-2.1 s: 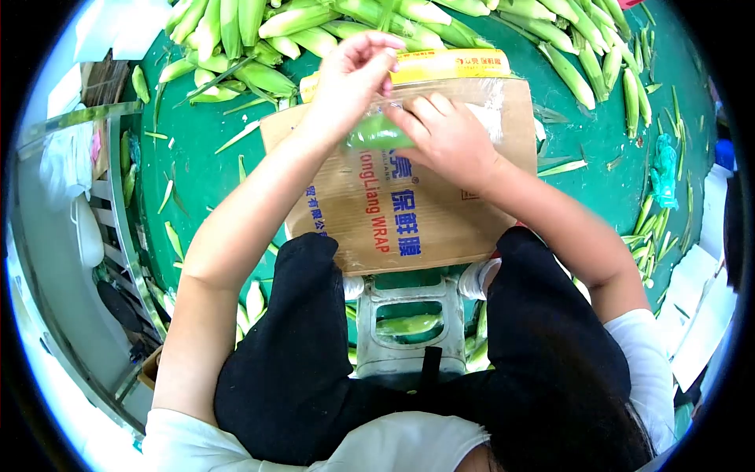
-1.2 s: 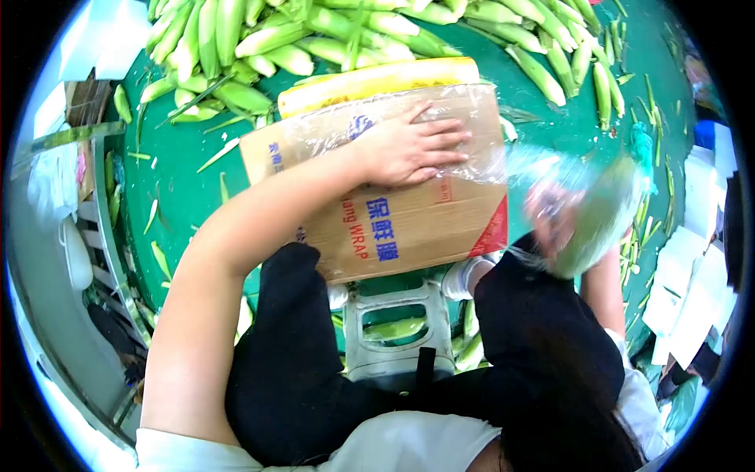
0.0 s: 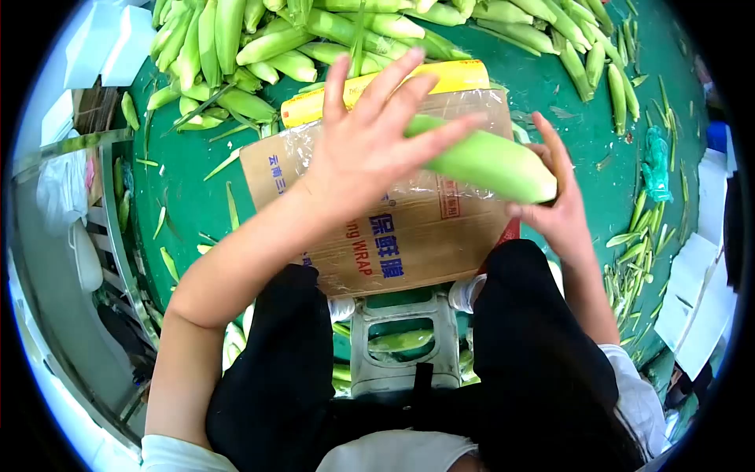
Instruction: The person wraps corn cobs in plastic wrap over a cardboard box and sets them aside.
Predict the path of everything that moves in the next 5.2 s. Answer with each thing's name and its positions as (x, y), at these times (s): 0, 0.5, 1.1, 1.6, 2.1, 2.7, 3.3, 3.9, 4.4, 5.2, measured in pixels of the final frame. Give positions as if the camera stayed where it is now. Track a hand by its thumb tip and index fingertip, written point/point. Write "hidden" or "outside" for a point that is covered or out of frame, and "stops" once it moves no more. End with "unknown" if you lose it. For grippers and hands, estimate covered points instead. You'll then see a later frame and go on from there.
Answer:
green corn cob: (478, 159) (416, 146) (396, 139) (392, 178) (387, 172) (657, 277) hidden hidden hidden hidden
green corn cob: hidden hidden hidden hidden hidden hidden outside (403, 136) (399, 152) (345, 155)
left hand: (415, 140)/(475, 113) (373, 168)/(385, 121) (290, 190)/(293, 182) (377, 157)/(382, 134) (439, 116)/(457, 106) (429, 202)/(458, 171) (434, 231)/(464, 199) (418, 228)/(450, 211) (392, 168)/(382, 130) (312, 211)/(307, 200)
right hand: (505, 201)/(528, 125) (485, 132)/(485, 131) (422, 164)/(419, 121) (399, 156)/(394, 133) (386, 187)/(379, 152) (665, 302)/(655, 259) outside (468, 167)/(464, 124) (491, 180)/(492, 173) (384, 179)/(365, 135)

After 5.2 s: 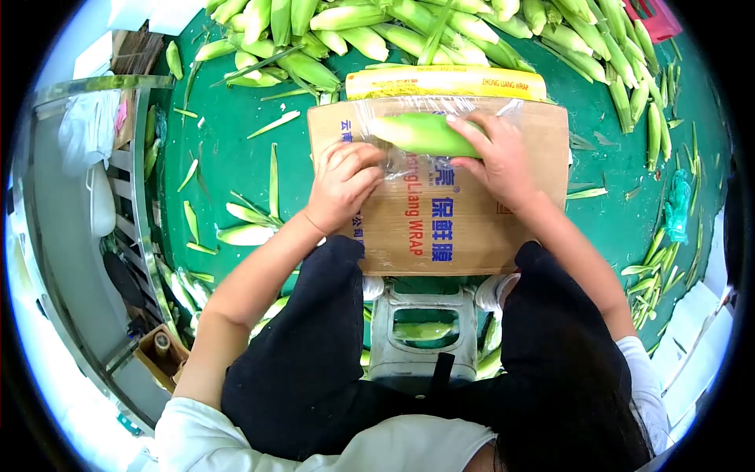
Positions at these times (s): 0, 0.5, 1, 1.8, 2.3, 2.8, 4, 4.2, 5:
green corn cob: (427, 133) (451, 158) (456, 168) hidden hidden hidden hidden hidden hidden
green corn cob: hidden hidden hidden outside outside (447, 152) (420, 136) (439, 162) (436, 123)
left hand: (380, 182)/(379, 169) (445, 118)/(427, 89) (517, 137)/(531, 123) (489, 217)/(519, 182) (489, 225)/(522, 201) (476, 219)/(512, 220) (378, 184)/(375, 156) (364, 172)/(367, 164) (496, 55)/(492, 51)
right hand: (456, 164)/(452, 119) (476, 126)/(477, 107) (465, 187)/(465, 162) (569, 367)/(573, 359) (554, 7)/outside (504, 173)/(490, 136) (462, 160)/(451, 120) (483, 185)/(471, 146) (430, 135)/(434, 106)

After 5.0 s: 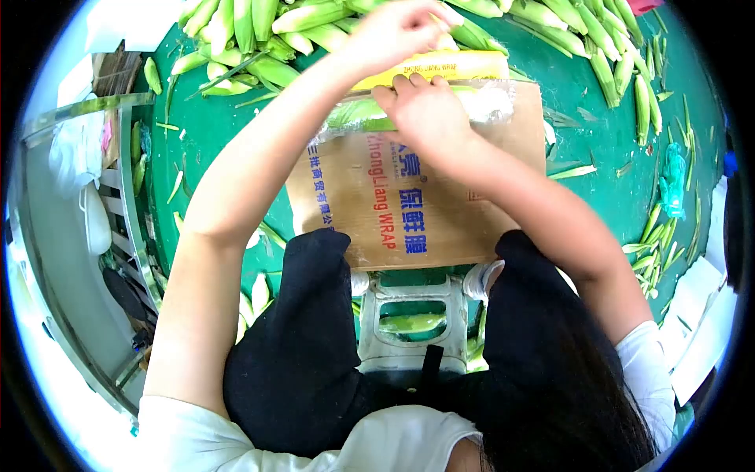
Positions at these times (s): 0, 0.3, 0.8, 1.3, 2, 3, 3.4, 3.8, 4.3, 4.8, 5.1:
green corn cob: (389, 113) (407, 206) hidden hidden hidden hidden hidden hidden hidden hidden hidden
green corn cob: outside outside outside outside (447, 139) (401, 128) (422, 194) (414, 127) (419, 192) hidden hidden
left hand: (447, 35)/(446, 32) (457, 149)/(485, 138) (449, 202)/(479, 160) (448, 213)/(488, 193) (412, 147)/(419, 104) (341, 180)/(328, 158) (354, 190)/(356, 184) (375, 26)/(366, 19) (470, 135)/(496, 111) (456, 195)/(481, 154) (453, 212)/(486, 182)
right hand: (390, 126)/(391, 97) (416, 232)/(406, 204) (568, 329)/(579, 308) outside (492, 166)/(499, 122) (427, 152)/(406, 109) (446, 214)/(422, 175) (409, 84)/(422, 62) (402, 221)/(395, 186) (577, 324)/(584, 307) (591, 254)/(596, 235)

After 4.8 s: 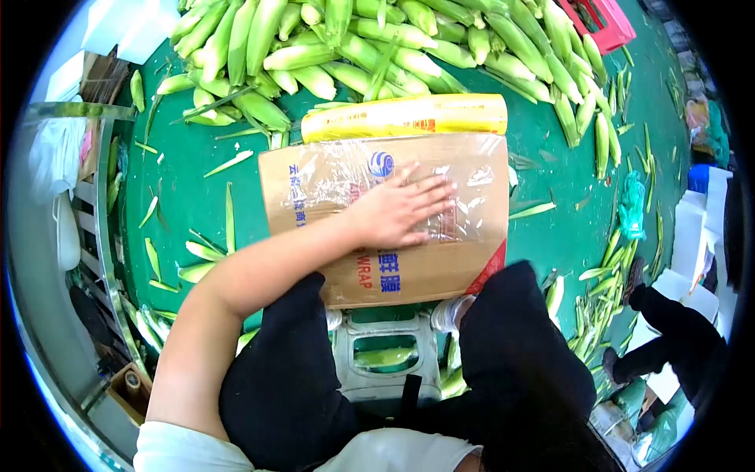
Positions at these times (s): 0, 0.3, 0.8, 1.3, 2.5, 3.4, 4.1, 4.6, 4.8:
green corn cob: (441, 81) (441, 81) (448, 78) (385, 182) (389, 183) (376, 230) (386, 204) (483, 383) (590, 298)
left hand: (428, 237)/(452, 201) (426, 253)/(456, 226) (419, 259)/(450, 238) (412, 268)/(444, 260) (410, 187)/(415, 146) (354, 196)/(349, 188) (458, 158)/(474, 148) (434, 218)/(463, 206) (429, 237)/(458, 213)
right hand: (543, 345)/(549, 330) (552, 282)/(557, 265) (473, 94)/(472, 73) (435, 199)/(414, 161) (400, 199)/(411, 161) (412, 233)/(408, 197) (375, 230)/(366, 176) (491, 385)/(410, 355) (571, 295)/(565, 264)

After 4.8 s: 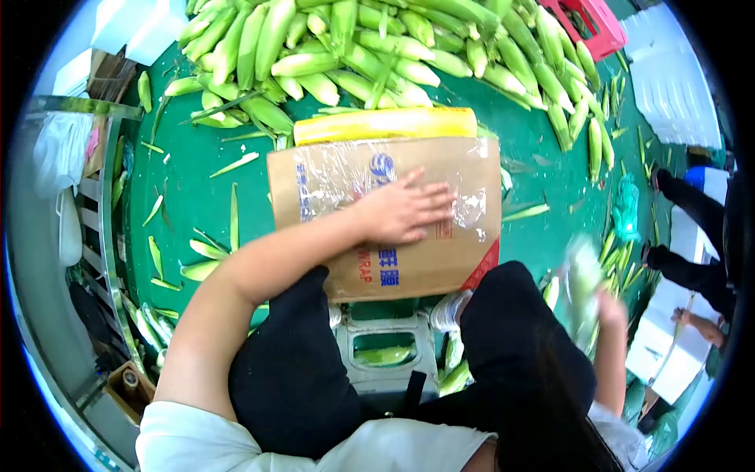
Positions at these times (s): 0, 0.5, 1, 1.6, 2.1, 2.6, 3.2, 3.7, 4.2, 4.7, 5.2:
green corn cob: hidden (374, 71) (400, 69) (417, 172) (361, 167) (380, 218) (390, 156) (394, 237) hidden hidden hidden
green corn cob: hidden hidden hidden hidden hidden hidden hidden hidden (358, 87) (358, 87) (367, 70)
left hand: (426, 233)/(453, 211) (423, 245)/(451, 227) (412, 242)/(443, 231) (381, 190)/(398, 156) (368, 215)/(367, 190) (320, 211)/(321, 206) (339, 56)/(341, 54) (439, 187)/(457, 168) (424, 236)/(448, 204) (424, 241)/(448, 218) (415, 250)/(443, 232)
right hand: (562, 288)/(557, 259) (459, 118)/(451, 96) (450, 88)/(455, 85) (496, 210)/(500, 208) (397, 197)/(401, 155) (437, 231)/(414, 204) (370, 176)/(377, 136) (401, 265)/(381, 237) (545, 329)/(548, 311) (360, 90)/(357, 77) (367, 87)/(358, 58)

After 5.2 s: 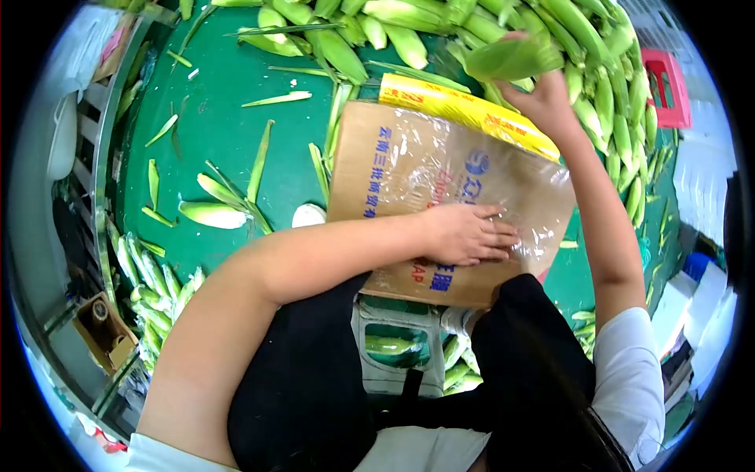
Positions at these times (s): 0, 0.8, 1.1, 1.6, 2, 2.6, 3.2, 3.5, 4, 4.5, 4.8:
green corn cob: (510, 58) (519, 203) (515, 199) (468, 194) (479, 183) (485, 198) (460, 245) (578, 297) (516, 277) (350, 140) hidden
left hand: (477, 263)/(510, 253) (472, 220)/(516, 206) (469, 216)/(516, 191) (405, 217)/(416, 184) (390, 196)/(393, 190) (497, 117)/(512, 100) (518, 213)/(539, 205) (503, 217)/(533, 210) (478, 254)/(492, 241) (345, 225)/(331, 215) (208, 351)/(197, 351)
right hand: (500, 76)/(505, 41) (533, 264)/(545, 251) (585, 246)/(588, 248) (490, 219)/(513, 182) (502, 217)/(515, 177) (514, 175)/(530, 148) (459, 279)/(464, 233) (588, 287)/(553, 273) (530, 319)/(525, 271) (551, 99)/(557, 80) (498, 81)/(503, 51)

